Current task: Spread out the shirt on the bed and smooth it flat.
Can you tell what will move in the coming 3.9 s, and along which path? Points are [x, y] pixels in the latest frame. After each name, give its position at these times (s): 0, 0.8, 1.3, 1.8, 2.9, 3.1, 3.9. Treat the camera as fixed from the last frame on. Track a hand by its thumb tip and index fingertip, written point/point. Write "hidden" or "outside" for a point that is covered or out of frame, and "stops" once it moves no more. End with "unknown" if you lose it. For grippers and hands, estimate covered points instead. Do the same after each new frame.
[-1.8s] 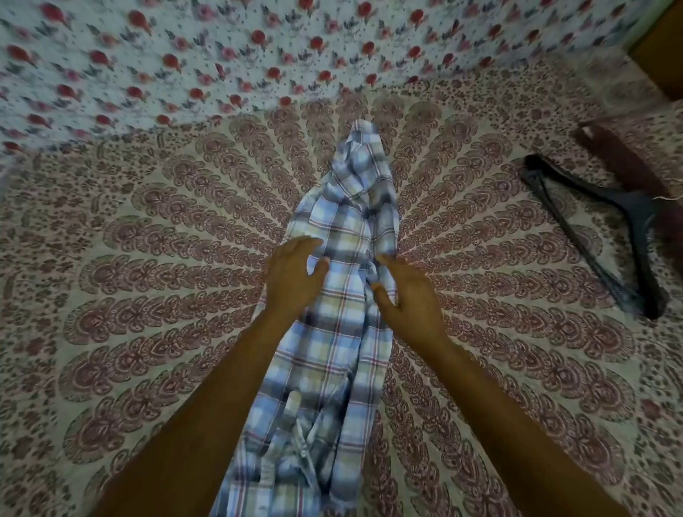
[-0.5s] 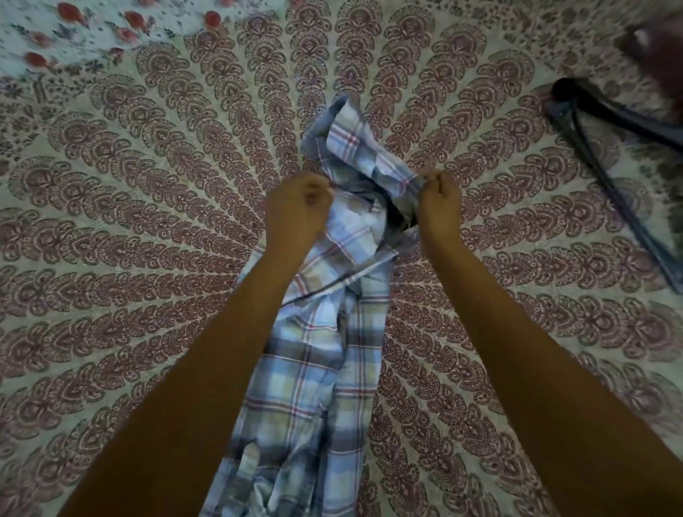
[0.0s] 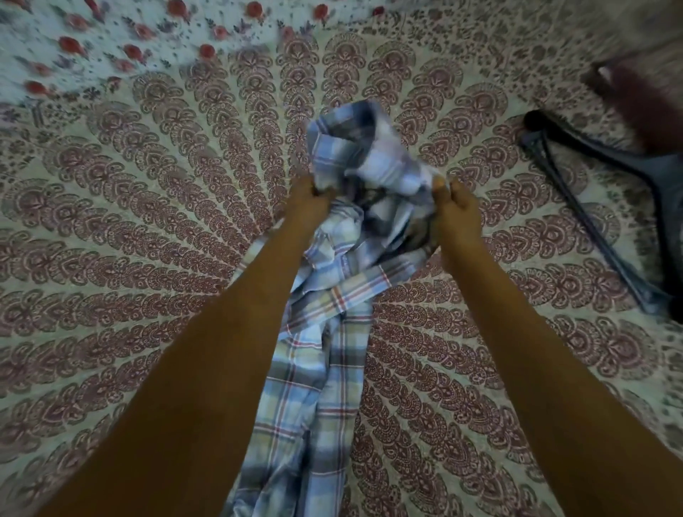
blue plaid shirt: [320, 357] hidden hidden hidden outside [299, 356] [314, 308]

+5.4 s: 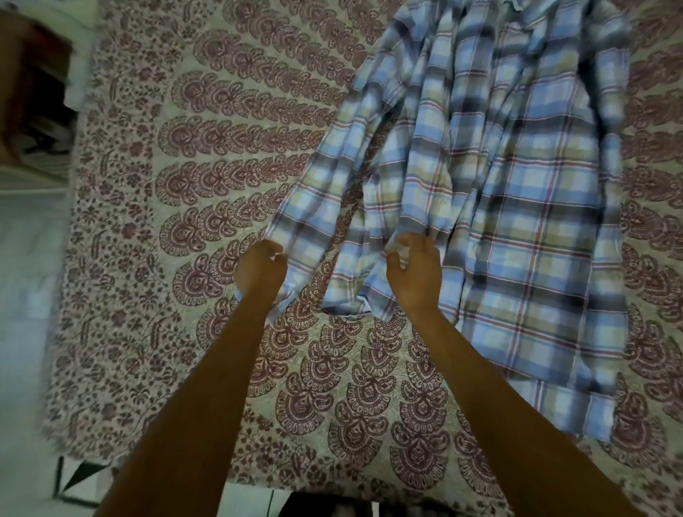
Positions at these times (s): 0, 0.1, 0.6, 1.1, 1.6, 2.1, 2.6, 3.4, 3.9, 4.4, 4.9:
blue plaid shirt: [491, 160] [478, 177] [404, 190] [359, 183] [337, 161] [357, 157] [422, 168] [476, 198] [470, 193] [454, 198] [443, 182]
left hand: [277, 253]/[278, 247] [267, 269]/[258, 257] [232, 268]/[238, 267] [178, 237]/[181, 237] [129, 211]/[122, 206] [148, 224]/[154, 215] [207, 232]/[207, 222] [357, 303]/[360, 283] [295, 282]/[290, 278] [326, 269]/[326, 264] [278, 263]/[282, 243]
right hand: [392, 251]/[398, 240] [371, 257]/[374, 246] [256, 281]/[261, 296] [211, 258]/[214, 247] [202, 237]/[196, 228] [251, 247]/[248, 239] [324, 260]/[323, 250] [390, 286]/[412, 290] [482, 288]/[487, 289] [456, 285]/[454, 302] [417, 275]/[426, 279]

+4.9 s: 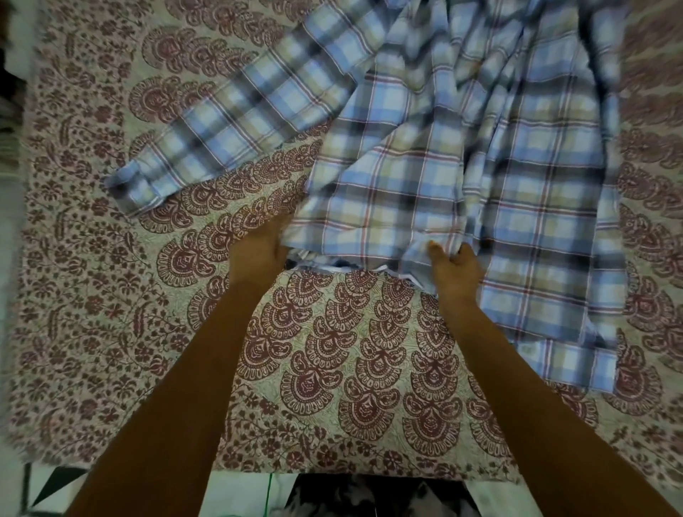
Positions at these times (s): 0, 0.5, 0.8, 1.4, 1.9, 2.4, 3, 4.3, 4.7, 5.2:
blue plaid shirt: [464, 133] [456, 145] [453, 137] [443, 140] [444, 139] [443, 146] [444, 142] [451, 181] [463, 166] [456, 160]
left hand: [281, 234]/[283, 213] [262, 230]/[273, 212] [246, 224]/[262, 213] [251, 264]/[257, 253] [240, 267]/[246, 264] [231, 278]/[241, 272] [274, 209]/[278, 202] [343, 20]/[337, 0] outside outside
right hand: [430, 240]/[438, 244] [424, 277]/[434, 279] [427, 260]/[437, 263] [442, 289]/[462, 289] [409, 336]/[411, 340] [430, 279]/[436, 279] [425, 241]/[427, 245] [475, 29]/[472, 42] outside/[483, 0] outside

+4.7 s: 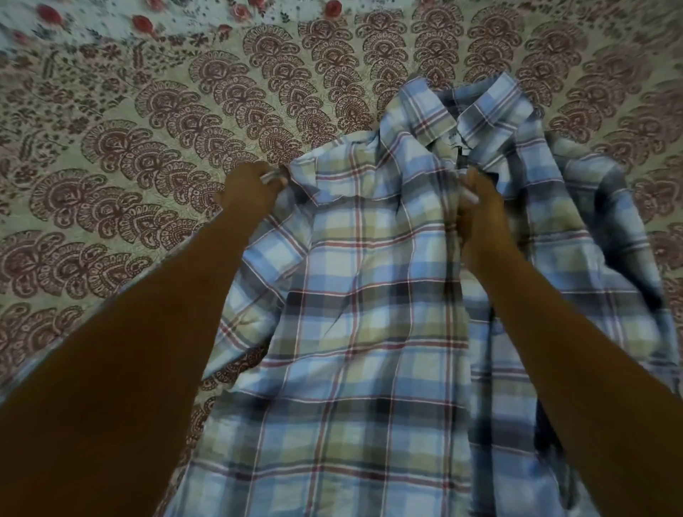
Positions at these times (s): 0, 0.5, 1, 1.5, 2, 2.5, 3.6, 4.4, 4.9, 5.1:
blue plaid shirt: [454, 368] [441, 346] [443, 349] [446, 337] [443, 354] [453, 373] [440, 448] [464, 483] [486, 472] [509, 502]
left hand: [284, 177]/[277, 178] [253, 143]/[255, 136] [319, 137]/[305, 124] [315, 188]/[324, 183] [343, 289]/[340, 246] [263, 482]/[258, 419] outside outside outside outside
right hand: [459, 172]/[441, 183] [419, 146]/[432, 140] [439, 137]/[435, 130] [435, 200]/[457, 172] [461, 251]/[475, 257] [448, 434]/[454, 455] outside outside outside outside

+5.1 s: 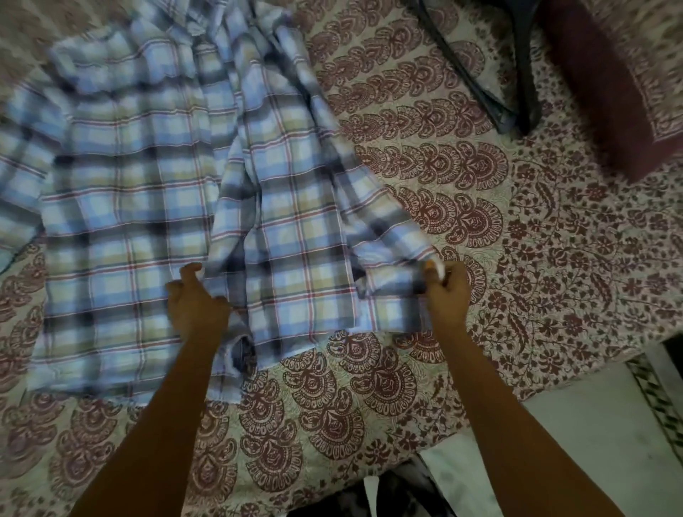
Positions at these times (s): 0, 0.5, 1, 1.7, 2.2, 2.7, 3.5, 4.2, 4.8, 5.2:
blue plaid shirt: [192, 203] [202, 200] [205, 203] [210, 204] [302, 175] [261, 174] [203, 185] stops
left hand: [215, 301]/[198, 270] [413, 233]/[410, 241] [399, 251]/[404, 245] [421, 251]/[408, 226] [544, 237]/[532, 210] [452, 243]/[459, 231] [243, 297]/[205, 283] [280, 328]/[272, 305] [304, 301]/[304, 308] [243, 260]/[243, 245]
right hand: [428, 267]/[433, 271] [451, 217]/[454, 223] [456, 239]/[457, 231] [462, 255]/[465, 250] [637, 214]/[661, 202] [565, 247]/[576, 247] [328, 300]/[337, 311] [364, 296]/[383, 289] [387, 277]/[364, 282] [302, 323]/[346, 274]

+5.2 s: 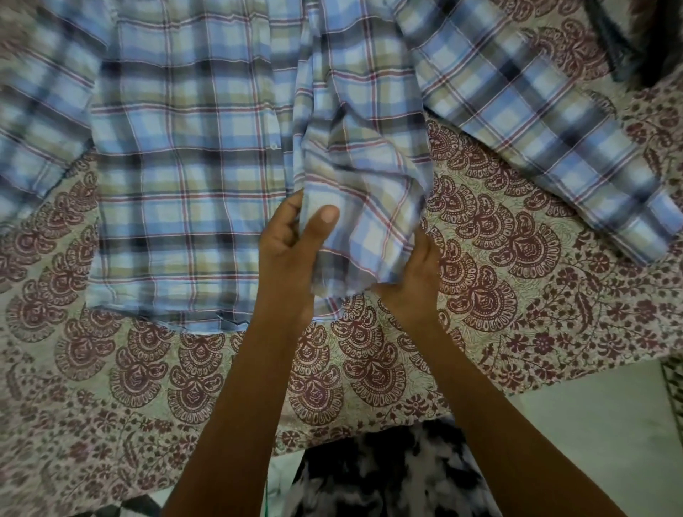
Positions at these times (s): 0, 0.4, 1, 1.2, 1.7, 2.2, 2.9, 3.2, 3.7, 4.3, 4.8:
blue plaid shirt: [277, 117] [265, 119] [255, 121] [245, 127] [246, 134] [242, 130] [256, 120] [259, 115] [266, 101] [259, 81] [262, 109]
left hand: [334, 206]/[334, 188] [279, 286]/[267, 283] [254, 271]/[244, 256] [174, 251]/[157, 228] [257, 319]/[261, 292] [247, 243]/[244, 224] outside outside outside outside outside
right hand: [360, 277]/[409, 231] [428, 276]/[442, 255] [441, 250]/[439, 235] [461, 227]/[465, 207] [448, 294]/[444, 272] [411, 260]/[426, 235] outside outside outside outside outside

